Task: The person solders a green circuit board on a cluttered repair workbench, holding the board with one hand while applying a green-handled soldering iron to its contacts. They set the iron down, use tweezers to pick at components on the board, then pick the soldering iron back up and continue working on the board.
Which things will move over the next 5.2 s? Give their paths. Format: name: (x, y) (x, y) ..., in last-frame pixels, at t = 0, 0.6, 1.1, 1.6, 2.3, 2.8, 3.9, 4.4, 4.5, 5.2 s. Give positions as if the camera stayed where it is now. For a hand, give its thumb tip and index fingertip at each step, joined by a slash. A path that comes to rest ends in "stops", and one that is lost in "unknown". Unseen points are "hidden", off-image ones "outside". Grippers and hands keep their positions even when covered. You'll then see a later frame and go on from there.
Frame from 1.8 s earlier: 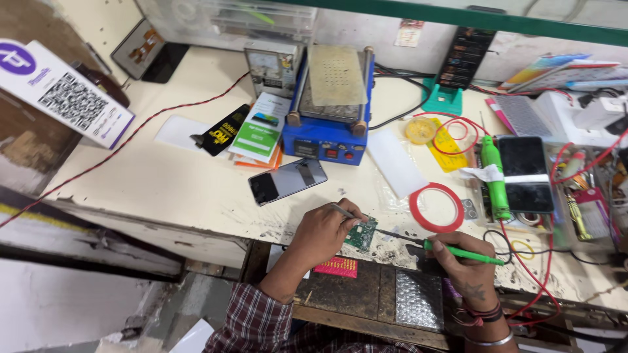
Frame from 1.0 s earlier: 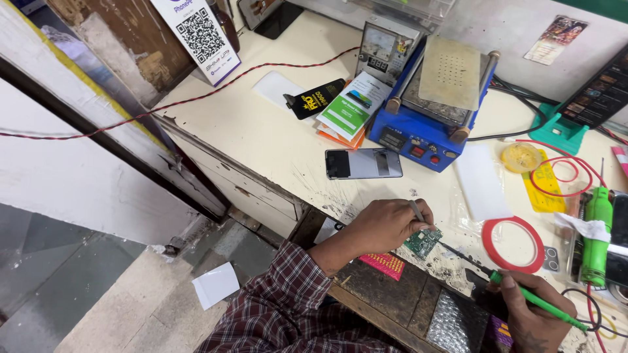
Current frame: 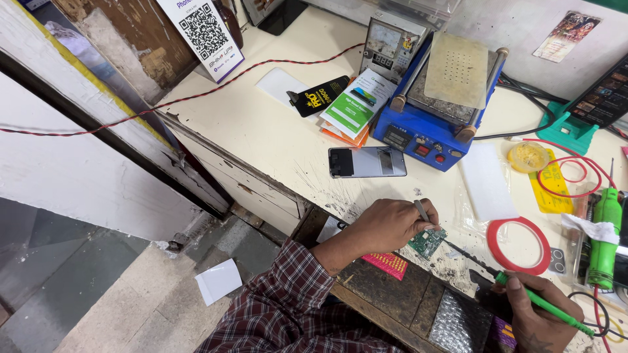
green-handled soldering iron: (516, 286) (524, 277) (550, 270) (563, 296) (567, 282) (577, 281) (592, 292) (609, 304) (612, 307) (618, 325)
metal tweezers: (423, 212) (431, 203) (452, 194) (457, 208) (462, 194) (468, 195) (443, 185) (452, 189) (452, 191) (457, 201)
green circuit board: (428, 241) (437, 229) (461, 220) (469, 239) (477, 224) (483, 219) (472, 202) (487, 207) (486, 210) (495, 225)
left hand: (432, 227)/(429, 220) (440, 215)/(439, 208) (463, 205)/(462, 200) (470, 224)/(467, 215) (476, 209)/(477, 203) (483, 208)/(482, 203) (464, 197)/(468, 190) (479, 201)/(480, 192) (479, 203)/(481, 196) (490, 218)/(485, 213)
right hand: (514, 281)/(511, 279) (521, 269)/(518, 267) (546, 262)/(541, 258) (555, 284)/(551, 279) (558, 272)/(553, 268) (570, 267)/(567, 265) (585, 266)/(577, 275) (602, 277)/(592, 290) (604, 278)/(594, 293) (610, 299)/(595, 306)

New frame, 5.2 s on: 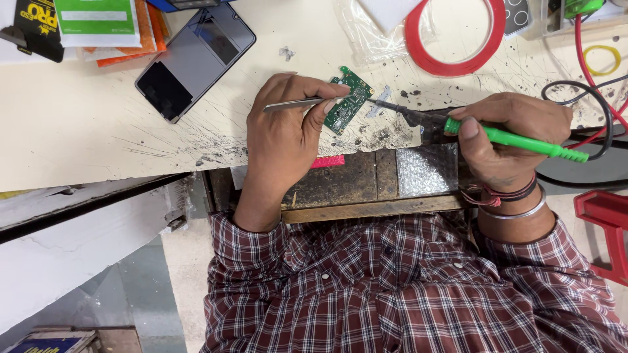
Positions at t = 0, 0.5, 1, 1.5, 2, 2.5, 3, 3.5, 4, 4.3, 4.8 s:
green-handled soldering iron: (478, 132) (476, 136) (471, 133) (454, 123) (438, 115) (426, 137) (406, 133) (392, 134) stops
metal tweezers: (300, 102) (301, 109) (299, 109) (287, 106) (280, 102) (281, 103) (279, 100) (272, 102) (271, 103) stops
green circuit board: (347, 101) (348, 106) (345, 106) (333, 99) (318, 85) (314, 83) (305, 79) (294, 80) stops
left hand: (339, 98)/(333, 91) (339, 103)/(333, 98) (333, 104)/(329, 99) (317, 101)/(313, 94) (309, 105)/(304, 99) (306, 107)/(302, 99) (296, 104)/(285, 102) (288, 109)/(277, 105) (284, 109)/(276, 105) (283, 108)/(275, 103) (283, 108)/(272, 95)
right hand: (463, 118)/(464, 116) (459, 119)/(461, 119) (454, 117)/(458, 115) (442, 112)/(444, 109) (429, 106)/(431, 101) (418, 127)/(423, 118) (401, 128)/(417, 119) (388, 133)/(403, 120) stops

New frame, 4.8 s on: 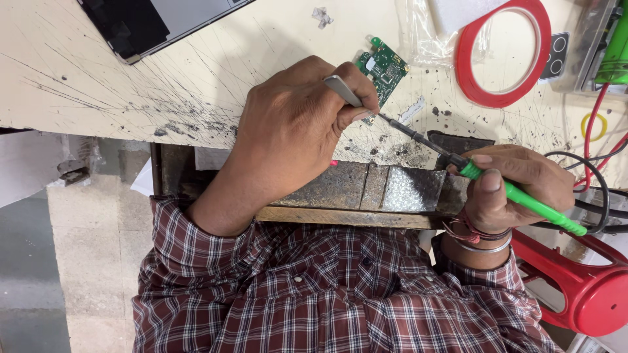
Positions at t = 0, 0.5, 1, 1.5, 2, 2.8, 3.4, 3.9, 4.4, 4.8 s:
green-handled soldering iron: (484, 176) (481, 176) (481, 175) (500, 186) (621, 218) outside outside outside outside outside
metal tweezers: (346, 94) (345, 93) (343, 95) (340, 109) (447, 132) outside outside outside outside outside
green circuit board: (381, 75) (378, 74) (377, 75) (378, 90) (382, 161) stops
round tub of yellow flux: hidden hidden hidden hidden hidden outside (568, 24) (520, 9) stops
red tape roll: (502, 52) (502, 52) (502, 52) (502, 52) (502, 52) (502, 52) (467, 133) (478, 152) stops
white pad in clear plastic sleeve: (449, 24) (449, 24) (449, 24) (449, 24) (449, 24) (474, 29) (442, 94) (439, 44) stops
left hand: (366, 107)/(366, 87) (363, 108)/(362, 96) (364, 112)/(359, 100) (362, 126)/(358, 118) (477, 150)/(494, 127) outside outside outside outside outside
right hand: (490, 172)/(490, 158) (490, 171)/(489, 157) (488, 172)/(488, 156) (518, 182)/(508, 170) outside outside outside outside outside outside

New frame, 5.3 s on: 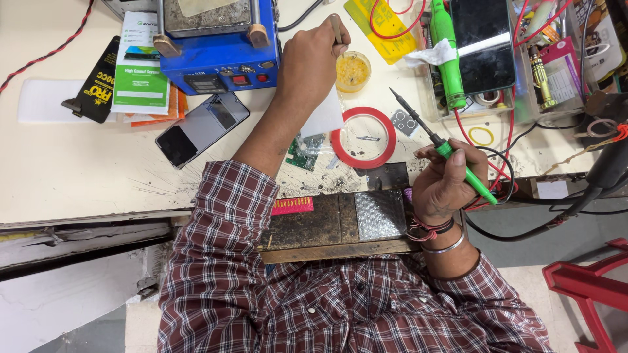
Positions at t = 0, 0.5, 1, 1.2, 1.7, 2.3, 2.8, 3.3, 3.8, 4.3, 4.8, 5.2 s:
green-handled soldering iron: (446, 149) (449, 150) (526, 205) outside hidden hidden hidden hidden hidden hidden hidden hidden
metal tweezers: (338, 33) (330, 34) (246, 161) (239, 182) (231, 194) (227, 208) (275, 194) (319, 181) (361, 169) (335, 166) (311, 180) (302, 178)
green circuit board: (304, 152) (304, 152) (304, 152) (304, 152) (304, 152) (304, 152) (304, 152) (304, 152) (304, 152) (295, 152) (285, 163) (285, 164)
left hand: (351, 40)/(344, 33) (349, 37)/(344, 30) (275, 156)/(275, 150) (259, 177)/(254, 173) (252, 187)/(245, 188) (253, 195)/(255, 190) (329, 221)/(334, 207) (317, 199)/(320, 178) (287, 187)/(283, 139) (292, 173)/(286, 121) (280, 189)/(270, 133) (277, 187)/(268, 137)
right hand: (465, 150)/(458, 137) (468, 153)/(461, 140) (552, 222)/(551, 200) outside unknown

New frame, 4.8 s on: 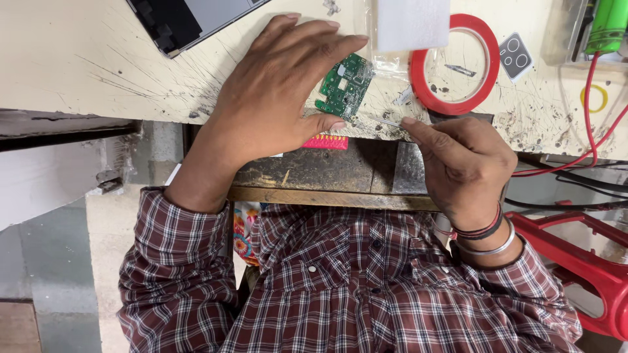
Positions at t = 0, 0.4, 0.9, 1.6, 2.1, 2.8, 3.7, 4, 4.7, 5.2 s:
metal tweezers: (388, 124) (372, 117) (370, 116) (378, 113) (375, 116) (376, 119) (376, 123) (384, 116) (385, 110) (385, 107)
left hand: (339, 127)/(357, 36) (336, 123)/(348, 43) (337, 122)/(346, 43) (339, 123)/(350, 44) (340, 124)/(353, 48) (343, 125)/(354, 50) (344, 128)/(355, 55) (344, 129)/(355, 57) stops
right hand: (419, 137)/(409, 123) (408, 131)/(392, 118) (408, 129)/(392, 116) (412, 128)/(397, 115) (406, 129)/(394, 115) (412, 133)/(395, 118) (411, 133)/(396, 121) (414, 128)/(402, 116) (416, 126)/(402, 113) (420, 123)/(403, 110)

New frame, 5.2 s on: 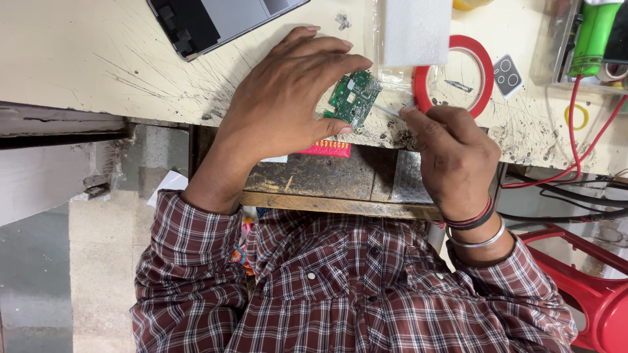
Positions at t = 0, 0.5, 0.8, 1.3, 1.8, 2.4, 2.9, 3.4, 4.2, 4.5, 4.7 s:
metal tweezers: (390, 111) (387, 114) (387, 114) (390, 115) (389, 115) (484, 155) (454, 130) (434, 137) (435, 141) stops
right hand: (424, 129)/(408, 114) (422, 134)/(407, 118) (419, 133)/(407, 117) (418, 131)/(408, 120) (420, 134)/(408, 120) (480, 154)/(475, 139) (432, 132)/(444, 126) (404, 139)/(416, 125) (400, 135)/(410, 129) stops

